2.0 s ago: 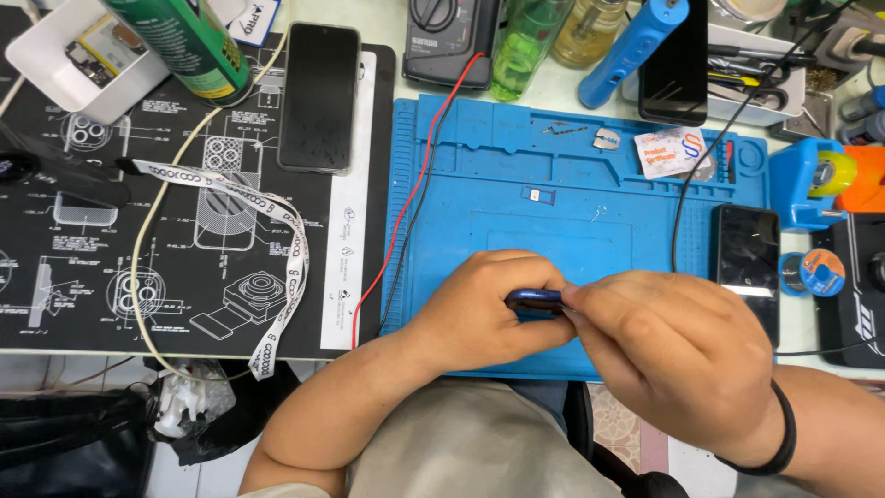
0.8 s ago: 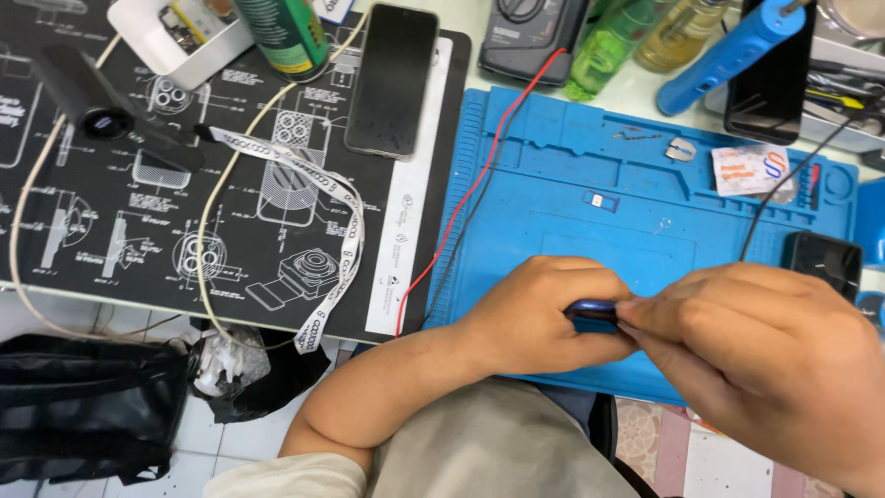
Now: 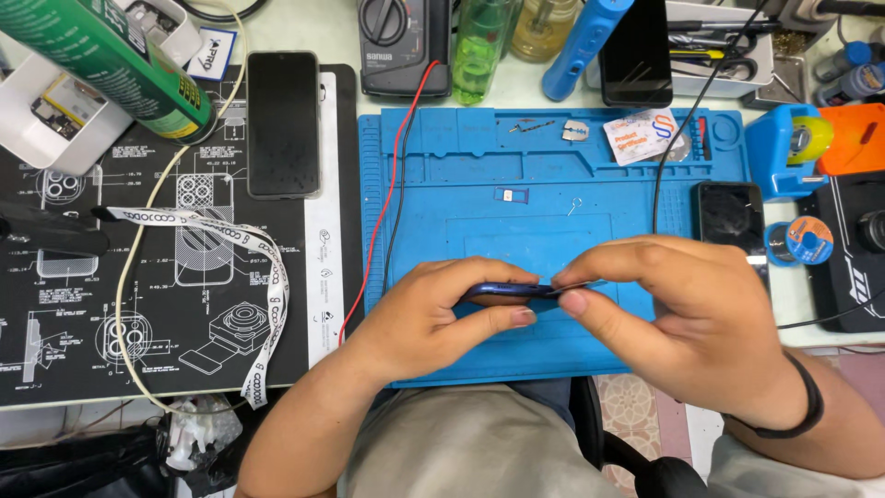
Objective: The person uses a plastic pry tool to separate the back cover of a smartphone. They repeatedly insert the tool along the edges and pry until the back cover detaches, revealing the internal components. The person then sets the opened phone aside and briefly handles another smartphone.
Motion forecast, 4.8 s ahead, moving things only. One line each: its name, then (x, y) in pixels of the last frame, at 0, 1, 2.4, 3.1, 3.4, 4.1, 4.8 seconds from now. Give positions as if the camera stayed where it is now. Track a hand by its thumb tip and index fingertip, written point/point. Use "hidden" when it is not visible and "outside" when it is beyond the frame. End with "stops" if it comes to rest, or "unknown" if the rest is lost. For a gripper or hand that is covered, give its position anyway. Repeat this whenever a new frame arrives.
blue smartphone with black screen: (506, 292) (514, 300) (522, 318) (539, 322) (543, 323) (521, 279) (528, 297)
small silvery pry pick: (573, 286) (556, 295) (582, 302) (586, 309) (574, 320) (599, 283) (587, 270)
left hand: (515, 321)/(525, 287) (536, 332)/(543, 302) (546, 349)/(556, 316) (556, 351)/(560, 328) (560, 351)/(560, 326) (530, 308)/(538, 278) (531, 315)/(510, 271)
right hand: (573, 303)/(580, 277) (544, 304)/(559, 284) (581, 321)/(583, 297) (579, 323)/(590, 301) (577, 330)/(587, 308) (611, 289)/(615, 272) (544, 321)/(537, 272)

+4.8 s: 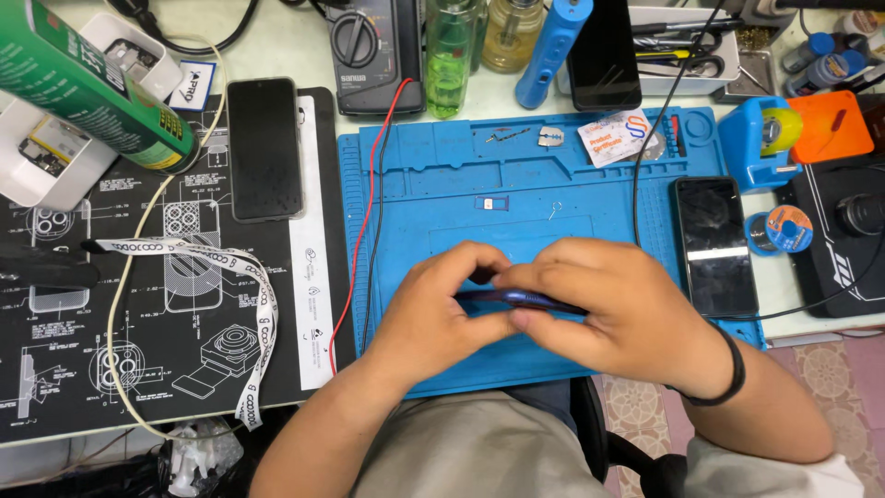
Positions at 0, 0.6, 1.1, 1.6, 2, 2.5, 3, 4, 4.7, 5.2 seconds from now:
blue smartphone with black screen: (517, 299) (435, 244) (410, 244) (412, 246) (418, 251) (426, 251) (431, 249) (488, 239) (491, 250) (469, 269)
left hand: (522, 316)/(499, 274) (452, 252)/(429, 233) (434, 229)/(405, 220) (444, 236)/(409, 223) (458, 248)/(414, 221) (459, 246)/(423, 233) (484, 264)/(428, 218) (483, 361)/(473, 274) (465, 346)/(463, 266) (438, 278)/(430, 215)
right hand: (534, 321)/(523, 274) (476, 312)/(501, 265) (484, 311)/(489, 276) (491, 312)/(498, 286) (501, 316)/(503, 303) (500, 321)/(503, 292) (508, 327)/(508, 299) (476, 346)/(509, 220) (478, 353)/(496, 227) (462, 363)/(493, 230)

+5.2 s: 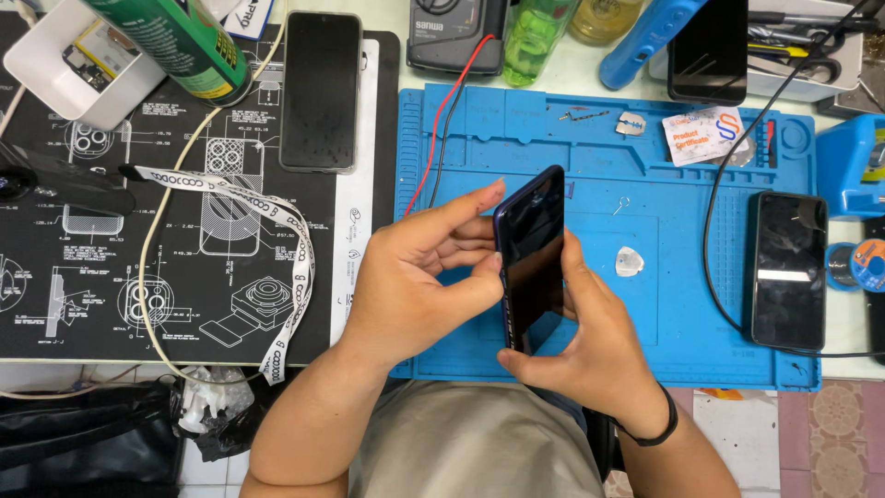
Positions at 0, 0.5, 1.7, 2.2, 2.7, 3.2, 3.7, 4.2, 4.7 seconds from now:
blue smartphone with black screen: (531, 260) (530, 265) (522, 268) (527, 270) (541, 285) (515, 272) (515, 272) (515, 272) (535, 296)
left hand: (499, 267)/(502, 196) (481, 262)/(486, 229) (480, 256)/(483, 215) (481, 267)/(485, 226) (493, 286)/(492, 259) (531, 322)/(525, 301) (540, 339)/(537, 323) (447, 291)/(469, 281) (437, 288)/(437, 269)
right hand: (504, 356)/(564, 220) (509, 356)/(567, 220) (525, 379)/(545, 242) (527, 376)/(555, 239) (558, 362)/(564, 246) (549, 325)/(561, 287) (567, 347)/(591, 338) (673, 268)/(689, 236) (557, 369)/(571, 276)

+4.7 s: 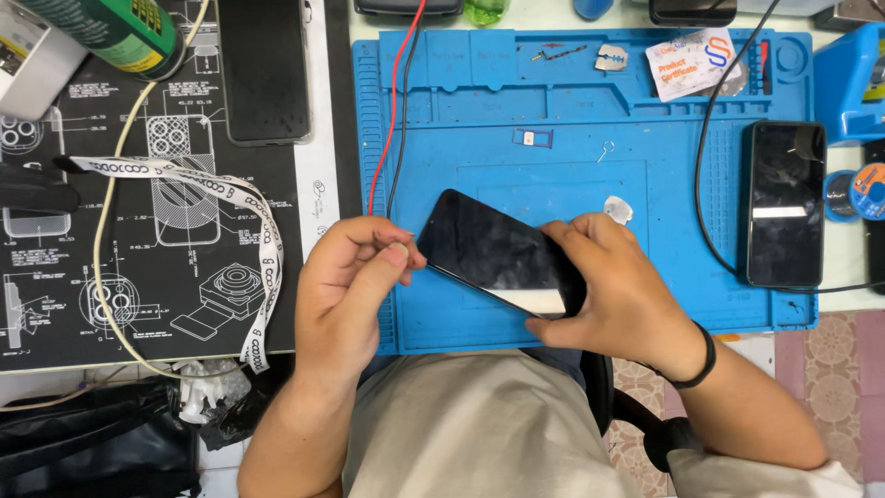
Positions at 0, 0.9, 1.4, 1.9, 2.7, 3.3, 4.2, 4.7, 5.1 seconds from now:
blue smartphone with black screen: (499, 257) (491, 210) (584, 280) (575, 281) (504, 318) (471, 328) (502, 318) (521, 313) (528, 302)
small silvery pry pick: (617, 210) (617, 210) (617, 210) (621, 193) (623, 268) (611, 272) (626, 281) (624, 285) (607, 270)
left hand: (397, 257)/(393, 236) (467, 235)/(446, 176) (517, 311)/(527, 259) (529, 301)/(536, 254) (562, 303)/(580, 257) (574, 316)/(587, 276) (584, 315)/(600, 276) (588, 307)/(602, 268) (583, 295)/(599, 257)
right hand: (538, 326)/(545, 227) (544, 277)/(559, 196) (569, 302)/(592, 260) (613, 217)/(614, 178) (621, 288)/(636, 255) (604, 289)/(614, 263) (626, 289)/(646, 278) (639, 284)/(644, 279) (619, 272)/(613, 268)

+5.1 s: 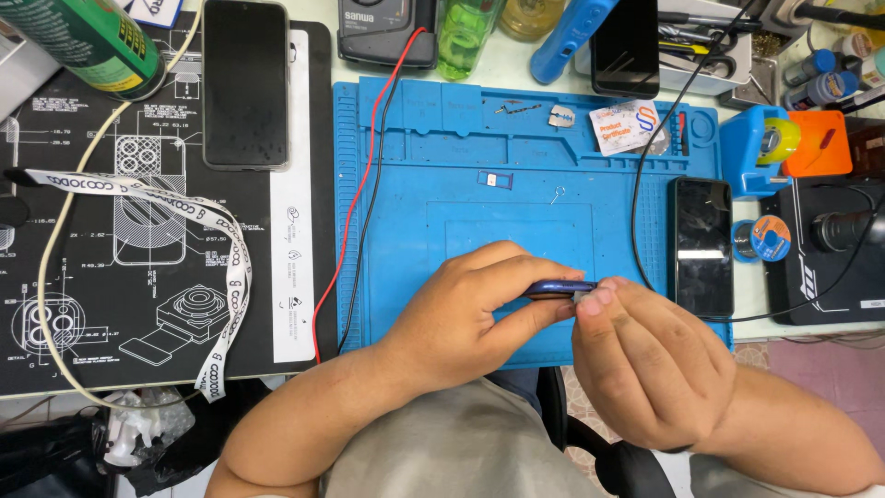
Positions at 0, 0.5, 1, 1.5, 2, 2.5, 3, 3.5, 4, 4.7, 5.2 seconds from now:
blue smartphone with black screen: (556, 290) (548, 299) (543, 282) (536, 283) (528, 284) (508, 280) (483, 270) (448, 258) (452, 269) (426, 268) (420, 261)
small silvery pry pick: (582, 296) (591, 304) (685, 269) (619, 292) (591, 296) (562, 287) (545, 287) (495, 280) (505, 301) (490, 301) (542, 294)
left hand: (566, 315)/(578, 282) (566, 329)/(575, 297) (550, 308)/(552, 269) (532, 306)/(533, 271) (526, 305)/(521, 274) (539, 300)/(530, 278) (525, 294)/(472, 233) (496, 257)/(427, 219) (478, 272)/(418, 229) (445, 254)/(378, 226) (410, 232)/(349, 214)
right hand: (595, 295)/(594, 288) (593, 311)/(606, 294) (663, 282)/(683, 262) (617, 299)/(636, 280) (587, 293)/(614, 287) (558, 282)/(576, 281) (543, 303)/(551, 289) (505, 292)/(517, 274) (509, 311)/(513, 300) (492, 308)/(500, 300) (535, 290)/(548, 276)

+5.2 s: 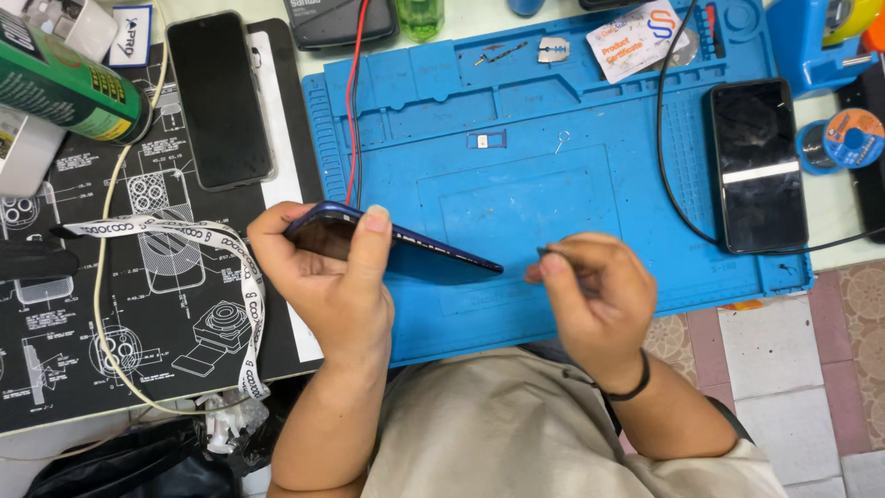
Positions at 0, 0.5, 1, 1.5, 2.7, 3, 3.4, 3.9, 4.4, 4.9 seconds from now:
blue smartphone with black screen: (394, 243) (415, 252) (498, 228) (383, 257) (368, 295) (365, 295) (360, 300) (366, 292) stops
small silvery pry pick: (546, 253) (578, 232) (583, 232) (587, 232) (525, 314) stops
left hand: (376, 216)/(309, 210) (466, 261)/(360, 204) (512, 302)/(452, 289) (444, 283)/(443, 235) (452, 329)/(429, 288) (449, 329)/(424, 286) (443, 322)/(419, 281) (429, 330)/(414, 282) (438, 328)/(419, 281) (443, 330)/(420, 284)
right hand: (532, 252)/(544, 234) (559, 254)/(558, 211) (564, 223)/(579, 162) (509, 294)/(515, 262) (523, 326)/(515, 313) (520, 323)/(515, 310) (512, 321)/(515, 301) stops

